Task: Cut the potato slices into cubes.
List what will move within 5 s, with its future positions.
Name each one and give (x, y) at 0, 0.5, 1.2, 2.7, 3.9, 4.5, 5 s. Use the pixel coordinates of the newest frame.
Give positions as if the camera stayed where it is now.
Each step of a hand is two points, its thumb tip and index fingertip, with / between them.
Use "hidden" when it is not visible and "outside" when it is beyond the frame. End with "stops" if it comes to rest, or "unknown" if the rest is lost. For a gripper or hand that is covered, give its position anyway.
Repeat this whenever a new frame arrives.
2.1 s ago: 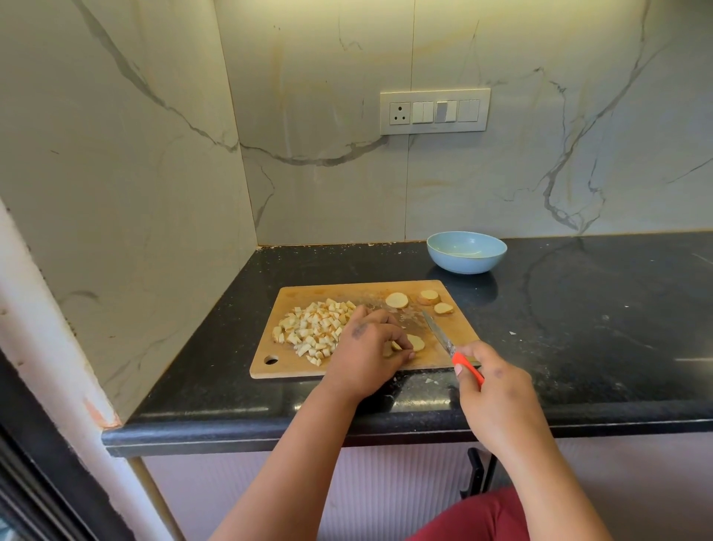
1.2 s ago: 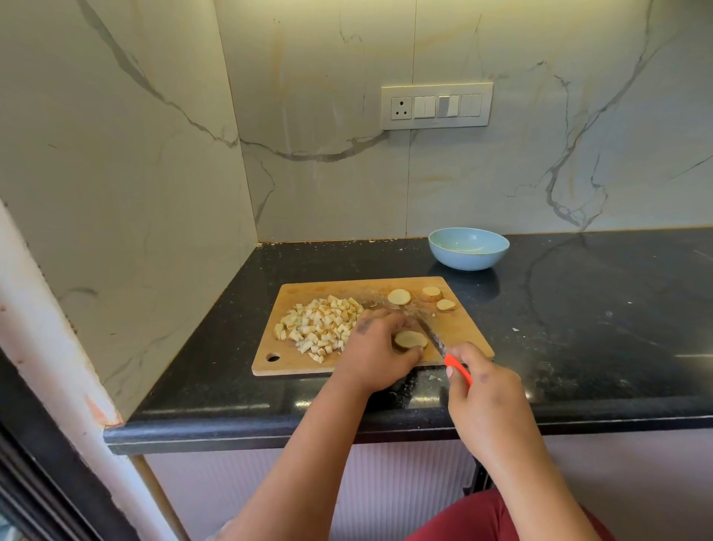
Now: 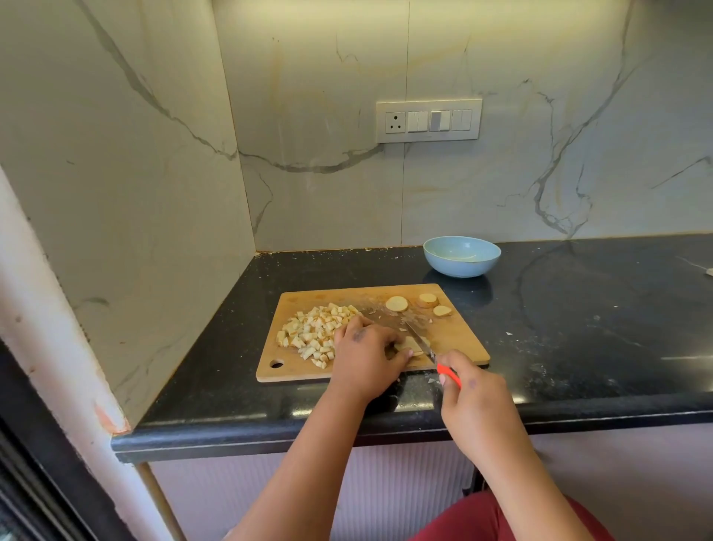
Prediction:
red-handled knife: (435, 360) (429, 363) (425, 356) (417, 362) (445, 302) stops
large potato slice: (414, 345) (413, 344) (409, 344) (412, 344) (411, 345) (415, 345) (431, 342)
left hand: (414, 342)/(404, 334) (417, 346)/(408, 338) (413, 344)/(403, 330) (400, 342)/(398, 328) (370, 332)/(383, 325) (403, 339)/(402, 342) (435, 343)/(436, 333)
right hand: (445, 375)/(434, 362) (440, 379)/(428, 369) (436, 379)/(423, 363) (425, 373)/(413, 365) (448, 310)/(441, 303) stops

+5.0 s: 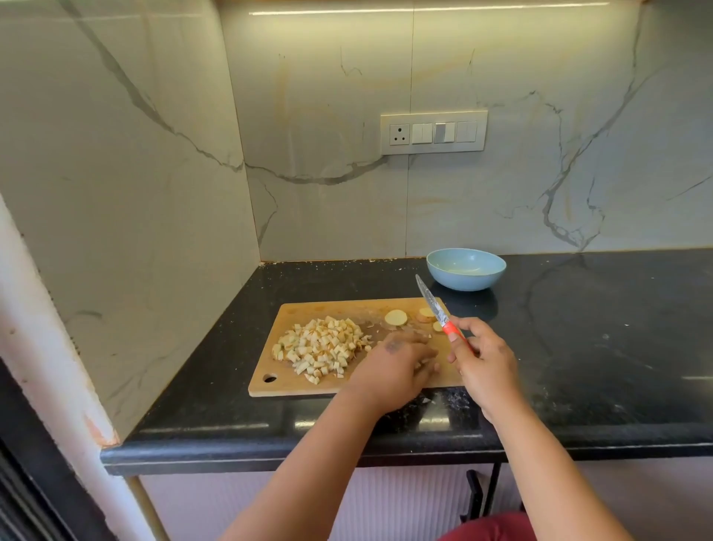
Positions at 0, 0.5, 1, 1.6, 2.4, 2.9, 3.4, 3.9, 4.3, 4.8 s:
red-handled knife: (446, 321) (445, 323) (444, 323) (450, 316) (494, 312) (487, 310) (482, 311) (476, 322) (454, 382) (451, 367)
large potato slice: (428, 359) (393, 349) (362, 340) hidden hidden hidden hidden hidden hidden hidden
small potato slice: (438, 327) (438, 327) (438, 327) (438, 327) (446, 324) (442, 320) (408, 344) (408, 350) (411, 360) (409, 363)
left hand: (432, 360)/(434, 350) (394, 334)/(394, 333) (338, 318)/(366, 307) (383, 317)/(380, 313) (438, 317)/(452, 303) (438, 317)/(443, 311) (409, 336)/(409, 332) (408, 338)/(404, 339) (400, 351)/(400, 349) (409, 363)/(410, 348)
right hand: (450, 329)/(443, 321) (450, 329)/(444, 320) (451, 332)/(444, 323) (457, 327)/(449, 319) (497, 319)/(497, 310) (491, 316)/(490, 307) (486, 317)/(484, 309) (480, 332)/(475, 323) (466, 390)/(456, 388) (461, 378)/(452, 370)

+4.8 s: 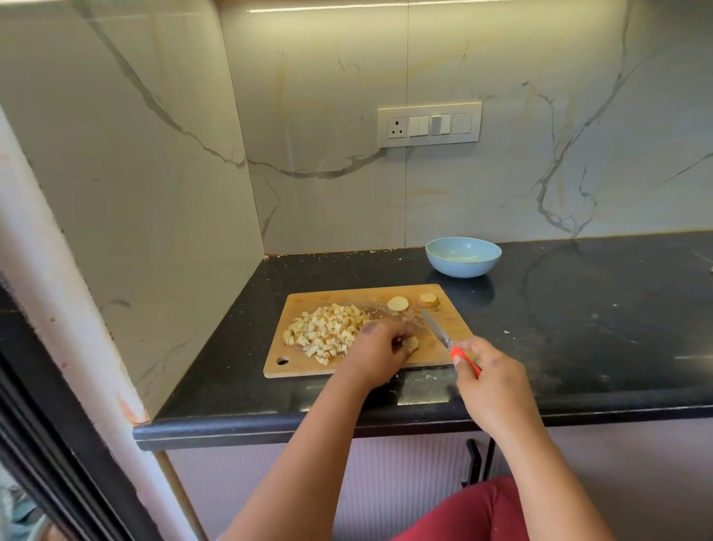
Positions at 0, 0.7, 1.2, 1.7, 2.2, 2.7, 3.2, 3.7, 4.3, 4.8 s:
red-handled knife: (450, 345) (431, 354) (441, 351) (436, 344) (428, 358) (425, 355) (460, 324) (464, 301) (459, 303) (444, 334)
left hand: (411, 343)/(412, 330) (404, 338)/(405, 344) (405, 337)/(405, 338) (402, 335)/(394, 314) (397, 334)/(393, 321) (399, 337)/(395, 323) (396, 333)/(397, 316) (417, 336)/(404, 334) (418, 329)/(412, 333) (417, 338)/(417, 329)
right hand: (460, 355)/(451, 348) (442, 357)/(432, 357) (467, 358)/(449, 353) (446, 350)/(439, 347) (435, 363)/(427, 360) (452, 372)/(430, 365) (470, 331)/(462, 328) (470, 306)/(465, 299) (468, 309)/(461, 302) (455, 342)/(449, 342)

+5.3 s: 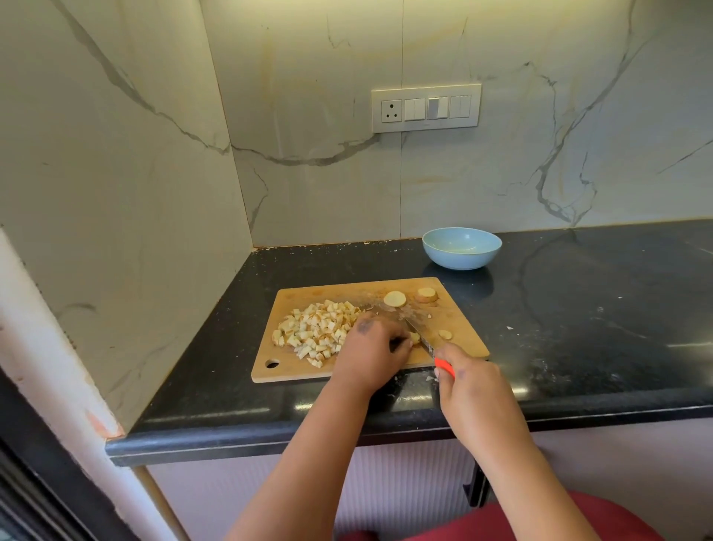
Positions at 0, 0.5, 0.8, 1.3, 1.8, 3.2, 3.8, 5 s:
red-handled knife: (432, 355) (435, 361) (417, 337) (426, 357) (421, 353) (455, 304) (468, 302) (466, 305)
small potato end piece: (446, 335) (446, 335) (446, 335) (446, 335) (446, 335) (446, 335) (446, 335) (404, 333)
left hand: (412, 335)/(411, 333) (409, 335)/(409, 338) (409, 334)/(406, 337) (403, 338)/(399, 319) (402, 335)/(399, 320) (404, 319)/(403, 323) (375, 289)/(382, 281) (405, 323)/(402, 319)
right hand: (440, 362)/(433, 358) (447, 379)/(439, 378) (440, 359)/(424, 355) (434, 370)/(425, 362) (436, 367)/(423, 366) (459, 313)/(455, 306) (473, 309)/(467, 299) (473, 315)/(468, 305)

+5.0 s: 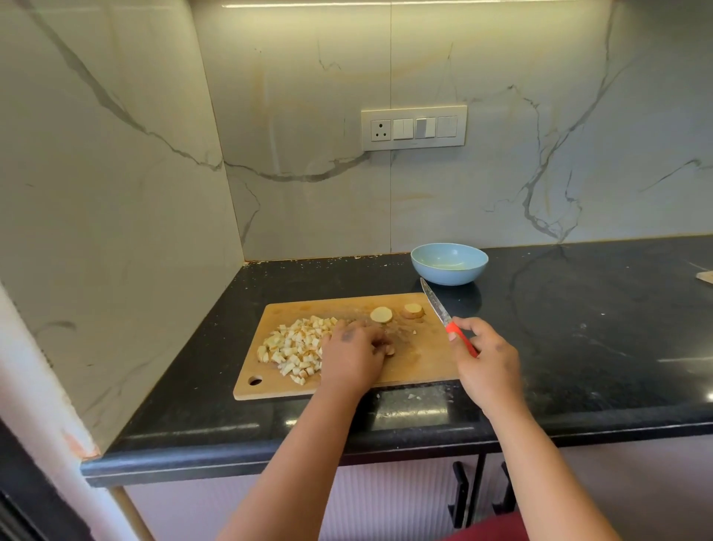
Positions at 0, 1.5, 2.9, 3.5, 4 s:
red-handled knife: (448, 322) (437, 374) (411, 378) (445, 315) (447, 318)
left hand: (388, 339)/(386, 335) (384, 340)/(375, 323) (376, 341)/(372, 324) (360, 339)/(368, 328) (410, 356)/(400, 341)
right hand: (454, 332)/(450, 322) (449, 384)/(438, 384) (423, 394)/(408, 383) (456, 317)/(447, 315) (452, 329)/(447, 319)

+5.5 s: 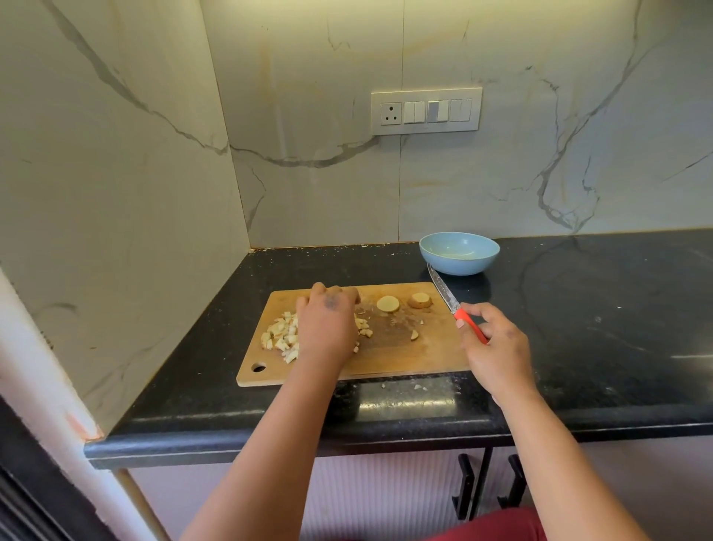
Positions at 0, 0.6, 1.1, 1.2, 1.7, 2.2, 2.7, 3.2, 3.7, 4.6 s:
red-handled knife: (457, 309) (457, 310) (418, 358) (419, 359) (415, 360) (443, 330) (434, 330) (435, 327) (463, 301) (446, 301)
left hand: (337, 305)/(355, 292) (413, 330)/(412, 327) (394, 334)/(385, 302) (394, 334)/(384, 300) (388, 334)/(385, 304) (377, 330)/(376, 303) (399, 335)/(396, 332) (365, 324)/(374, 319) (363, 322)/(371, 322) (401, 297)/(399, 285)
right hand: (460, 318)/(457, 307) (462, 319)/(457, 308) (425, 375)/(416, 357) (426, 376)/(417, 361) (434, 376)/(416, 368) (447, 333)/(440, 329) (441, 337)/(434, 329) (441, 338)/(436, 329) (468, 312)/(465, 303) (451, 310)/(449, 300)

